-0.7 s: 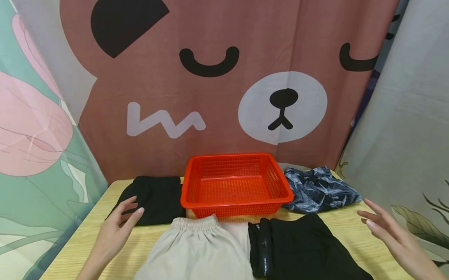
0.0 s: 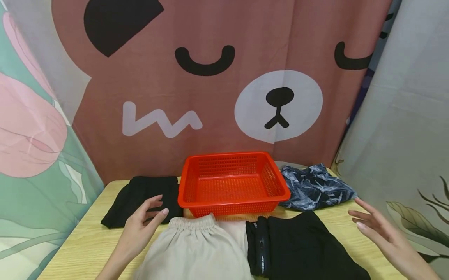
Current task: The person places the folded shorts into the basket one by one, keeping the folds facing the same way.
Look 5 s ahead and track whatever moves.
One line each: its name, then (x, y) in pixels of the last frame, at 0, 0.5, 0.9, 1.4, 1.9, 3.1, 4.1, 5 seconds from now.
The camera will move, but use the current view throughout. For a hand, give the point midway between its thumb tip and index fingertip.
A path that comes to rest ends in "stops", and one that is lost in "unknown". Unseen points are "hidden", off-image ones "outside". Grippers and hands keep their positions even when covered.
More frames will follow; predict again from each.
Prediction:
left hand: (167, 203) (193, 206) (213, 210) (236, 225) (253, 235) (266, 241) (274, 234) (281, 240)
right hand: (358, 210) (351, 213) (346, 217) (343, 224) (339, 229) (332, 237) (328, 238) (327, 238)

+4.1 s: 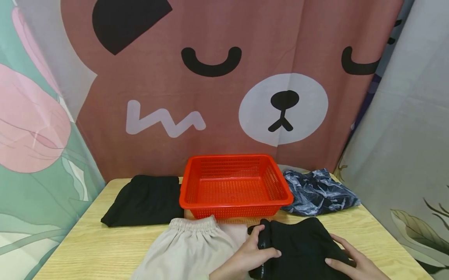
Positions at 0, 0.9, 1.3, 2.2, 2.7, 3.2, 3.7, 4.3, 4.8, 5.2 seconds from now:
black folded shorts with printed waistband: (302, 250) (303, 250) (302, 250) (305, 252) (308, 249) (307, 242) (300, 232) (280, 216) (267, 205) (260, 199)
left hand: (275, 239) (283, 245) (280, 246) (281, 251) (282, 248) (277, 239) (266, 221) (247, 204) (237, 196) (231, 191)
right hand: (330, 245) (330, 244) (327, 246) (335, 250) (340, 244) (339, 231) (329, 217) (310, 201) (295, 192) (289, 187)

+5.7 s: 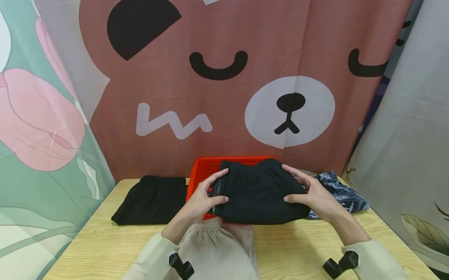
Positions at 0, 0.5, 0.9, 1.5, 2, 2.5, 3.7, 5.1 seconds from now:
black folded shorts with printed waistband: (257, 192) (253, 185) (249, 179) (244, 177) (243, 181) (242, 184) (242, 189) (241, 190)
left hand: (230, 184) (227, 178) (224, 171) (221, 169) (224, 174) (224, 178) (224, 189) (222, 193)
right hand: (285, 182) (278, 173) (272, 168) (265, 168) (264, 173) (262, 177) (260, 185) (261, 189)

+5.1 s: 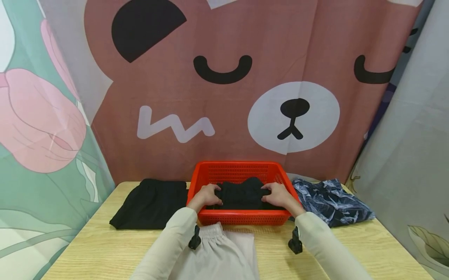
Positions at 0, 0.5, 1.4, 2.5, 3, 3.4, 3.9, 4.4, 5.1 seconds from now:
left hand: (224, 198) (223, 198) (225, 192) (225, 188) (222, 187) (222, 185) (221, 189) (216, 194) (190, 195)
right hand: (263, 195) (264, 195) (265, 191) (266, 187) (269, 186) (273, 187) (276, 190) (282, 196) (278, 210)

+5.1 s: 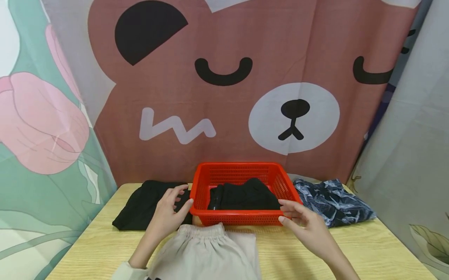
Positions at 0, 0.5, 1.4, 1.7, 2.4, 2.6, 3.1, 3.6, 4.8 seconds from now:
left hand: (192, 195) (180, 209) (180, 228) (181, 232) (185, 236) (185, 236) (188, 234) (190, 236) (190, 240)
right hand: (279, 209) (273, 223) (263, 245) (260, 248) (256, 252) (255, 251) (254, 249) (247, 251) (246, 258)

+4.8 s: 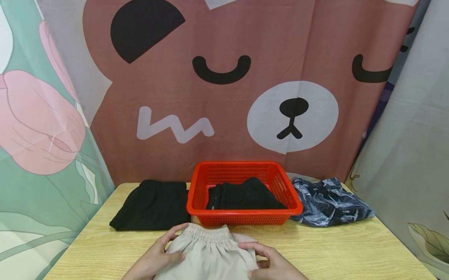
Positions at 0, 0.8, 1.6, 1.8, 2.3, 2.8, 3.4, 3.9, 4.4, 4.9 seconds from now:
beige folded shorts: (210, 258) (212, 257) (221, 251) (224, 248) (227, 243) (230, 237) (233, 227) (235, 218) (236, 209) (237, 200)
left hand: (188, 241) (191, 240) (194, 230) (195, 227) (198, 218) (200, 211) (203, 202) (205, 194) (208, 187) (211, 179)
right hand: (245, 258) (250, 254) (261, 243) (262, 239) (267, 229) (271, 221) (274, 209) (276, 201) (276, 193) (277, 186)

